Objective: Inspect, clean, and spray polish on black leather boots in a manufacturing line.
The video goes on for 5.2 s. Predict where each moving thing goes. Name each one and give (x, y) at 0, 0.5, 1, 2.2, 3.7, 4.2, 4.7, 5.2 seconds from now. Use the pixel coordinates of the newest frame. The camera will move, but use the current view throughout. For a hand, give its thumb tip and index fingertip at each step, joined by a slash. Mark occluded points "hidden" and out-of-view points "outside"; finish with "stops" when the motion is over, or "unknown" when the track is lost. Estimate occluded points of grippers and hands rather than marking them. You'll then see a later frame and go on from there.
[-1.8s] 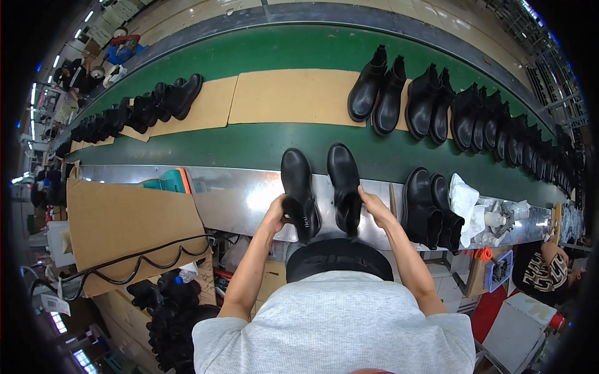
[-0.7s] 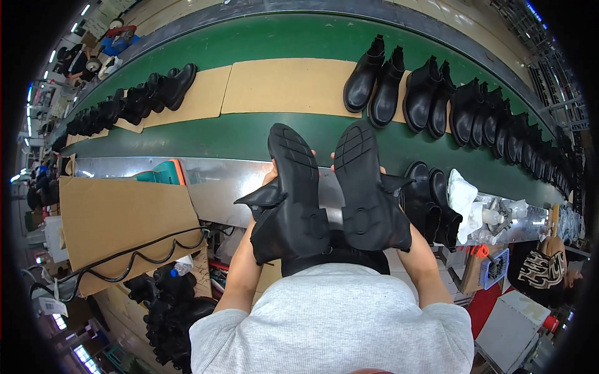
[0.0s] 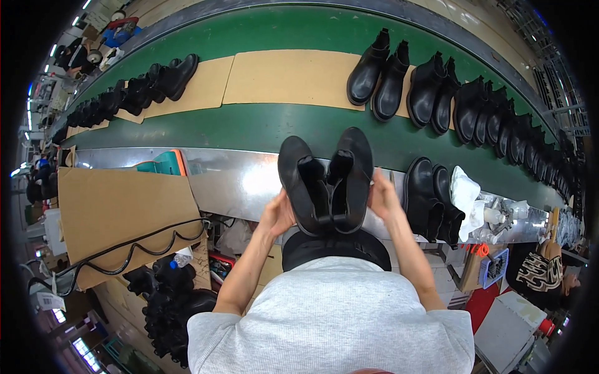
black leather ankle boot: (304, 185) (302, 139) (296, 176) (282, 164) (268, 176) (268, 171) (222, 104) (189, 73)
black leather ankle boot: (350, 180) (349, 171) (348, 162) (353, 155) (353, 155) (309, 152) (253, 100) (209, 70)
thin wooden stick tool: (392, 180) (392, 180) (392, 180) (296, 160) (357, 174) (339, 189) (368, 188) (388, 194)
left hand: (286, 189)/(304, 180) (291, 151)/(300, 148) (300, 196)/(281, 184) (259, 162)/(277, 154) (313, 180)/(301, 180) (307, 189)/(299, 192) (229, 111)/(230, 105) (304, 85)/(307, 82)

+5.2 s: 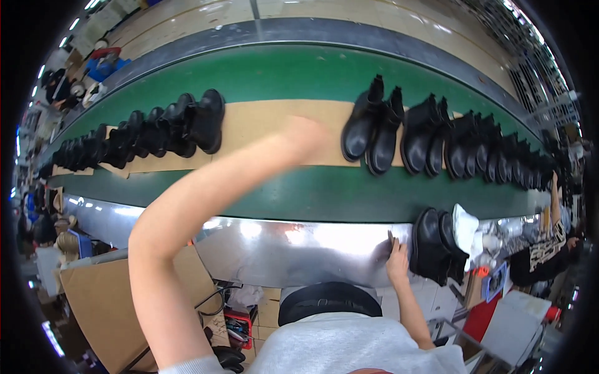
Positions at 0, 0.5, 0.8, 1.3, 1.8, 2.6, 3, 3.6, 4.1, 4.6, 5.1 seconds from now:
black leather ankle boot: (430, 245) (430, 245) (430, 245) (377, 242) (316, 243) (307, 237) (311, 231) (310, 242) (322, 233) (319, 178) (317, 190)
black leather ankle boot: (453, 247) (453, 247) (453, 247) (415, 248) (346, 247) (342, 243) (356, 236) (381, 238) (369, 222) (357, 183) (356, 196)
thin wooden stick tool: (390, 242) (393, 243) (393, 255) stops
left hand: (318, 153)/(320, 150) (419, 295)/(423, 285) (380, 327)/(390, 314) (318, 248)/(317, 236) (289, 237)/(301, 241) (316, 236)/(339, 234) (295, 234)/(316, 220) (333, 247)/(334, 231) (295, 217)/(305, 209) (301, 204)/(312, 208) (299, 214)/(311, 215)
right hand: (395, 258)/(397, 242) (398, 260)/(408, 245) (420, 275)/(435, 264) (384, 276)/(387, 265) (360, 248)/(354, 251) (374, 232)/(366, 226) (373, 231)/(366, 220) (388, 224)/(367, 231) (380, 207)/(379, 213) (376, 189)/(364, 198) (372, 198)/(362, 209)

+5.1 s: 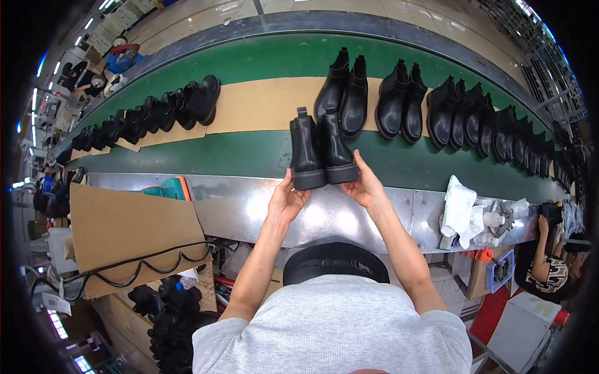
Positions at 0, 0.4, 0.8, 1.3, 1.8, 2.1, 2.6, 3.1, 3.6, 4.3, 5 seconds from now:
black leather ankle boot: (306, 151) (318, 209) stops
black leather ankle boot: (338, 148) (344, 174) (388, 193) (447, 157) (462, 159) (456, 165) (444, 163) (439, 162) (448, 164) (449, 166) (441, 167)
spray gun with white cup: (511, 215) (511, 215) (511, 215) (499, 215) (525, 229) (507, 212) (509, 209) (508, 208) stops
left hand: (286, 170)/(300, 175) (302, 200)/(318, 151) (369, 185)/(391, 182) (436, 159)/(448, 155) (452, 160)/(462, 157) (446, 163)/(455, 160) (429, 160)/(441, 153) (423, 160)/(432, 150) (437, 165)/(447, 158) (440, 165)/(450, 157) (436, 151)/(438, 152)
right hand: (356, 151)/(348, 164) (365, 174)/(350, 183) (426, 207)/(416, 205) (489, 224)/(490, 222) (505, 250)/(504, 245) (491, 244)/(487, 239) (495, 246)/(488, 232) (495, 245)/(489, 226) (492, 239)/(488, 233) (489, 242)/(488, 225) (488, 244)/(490, 225)

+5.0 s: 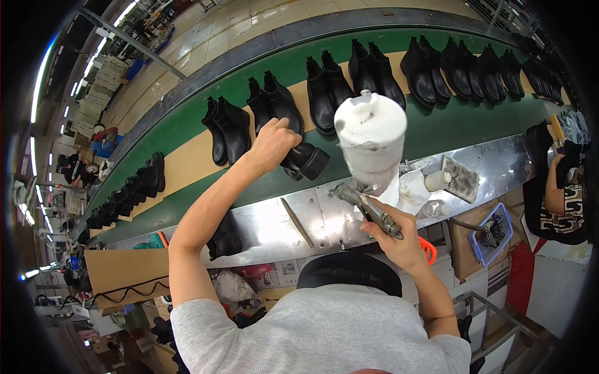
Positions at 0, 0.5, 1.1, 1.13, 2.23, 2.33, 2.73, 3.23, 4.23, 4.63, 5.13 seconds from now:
black leather ankle boot: (301, 159) (306, 162) (298, 173) (297, 173) (313, 140) (315, 140) (313, 145) (315, 146) (312, 152) (319, 159) (318, 165)
spray gun with white cup: (371, 168) (382, 161) (377, 167) (373, 166) (376, 167) (381, 164) (378, 164) (383, 165) (395, 164) (382, 161) (384, 167)
left hand: (286, 147)/(288, 147) (289, 147)/(292, 146) (288, 149)/(297, 141) (286, 151)/(296, 141) (297, 137)/(306, 129) (299, 139)/(307, 130) (299, 142)/(307, 134) (301, 141)/(310, 133) (287, 149)/(295, 137) (293, 160)/(299, 146) (298, 175)/(299, 165)
right hand: (363, 227)/(369, 201) (364, 221)/(372, 194) (359, 224)/(367, 198) (360, 225)/(368, 198) (364, 226)/(371, 201) (361, 224)/(371, 199) (358, 222)/(369, 196) (362, 222)/(373, 198) (371, 213)/(372, 210) (358, 220)/(366, 195) (358, 222)/(368, 199)

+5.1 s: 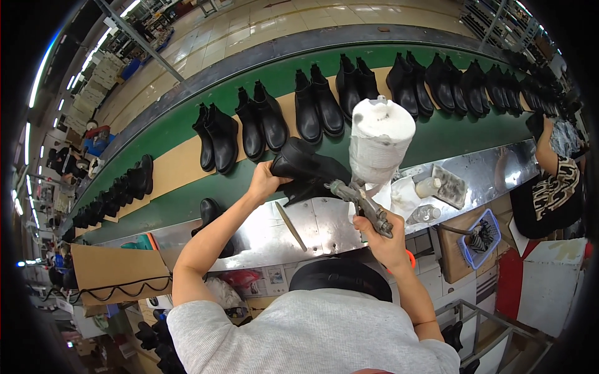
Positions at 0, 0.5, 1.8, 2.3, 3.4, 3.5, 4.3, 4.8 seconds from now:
black leather ankle boot: (213, 224) (213, 224) (213, 224) (140, 219) (272, 176) (278, 175) (279, 180) (277, 180)
black leather ankle boot: (309, 170) (300, 190) (232, 230) stops
spray gun with white cup: (375, 168) (353, 167) (304, 200) (248, 185) (330, 162) (342, 168) (330, 168) (341, 179)
left hand: (289, 180)/(290, 170) (289, 200)/(286, 190) (226, 255)/(200, 253) (185, 215)/(187, 213) (256, 179)/(265, 181) (259, 182)/(269, 183) (260, 192)/(269, 190) (262, 192)/(266, 187)
right hand: (351, 222)/(360, 200) (338, 222)/(344, 201) (313, 236)/(312, 232) (268, 229)/(273, 224) (324, 220)/(337, 192) (330, 223)/(342, 197) (316, 227)/(329, 200) (319, 234)/(332, 210)

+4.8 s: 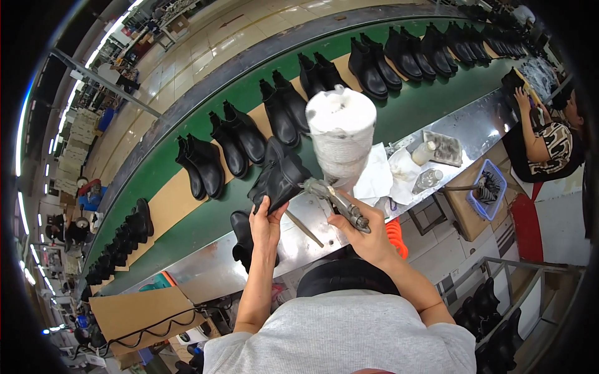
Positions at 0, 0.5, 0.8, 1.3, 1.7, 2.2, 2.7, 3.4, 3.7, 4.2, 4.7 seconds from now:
black leather ankle boot: (279, 176) (274, 176) (293, 176) (274, 195) (185, 245) (216, 264) (216, 263) (219, 263) stops
black leather ankle boot: (242, 238) (242, 238) (242, 238) (242, 238) (242, 238) (242, 238) (223, 227) (222, 196) (226, 198) (256, 203) (260, 242)
spray gun with white cup: (340, 161) (456, 149) (371, 175) (442, 128) (448, 129) (433, 134) stops
left hand: (265, 199)/(268, 193) (271, 223)/(273, 208) (283, 222)/(286, 207) (261, 232)/(255, 222) (192, 270)/(186, 271) (227, 283)/(218, 280) (234, 291)/(220, 280) (236, 291)/(221, 281) (236, 291)/(221, 282) (194, 271)/(193, 267) (216, 251)/(211, 250)
right hand: (332, 221)/(338, 195) (438, 194)/(435, 193) (383, 237)/(378, 212) (440, 173)/(443, 171) (447, 140)/(446, 142) (338, 227)/(329, 204) (227, 217)/(227, 213) (222, 171)/(220, 167) (214, 177)/(221, 176) (287, 179)/(285, 179) (247, 233)/(256, 211)

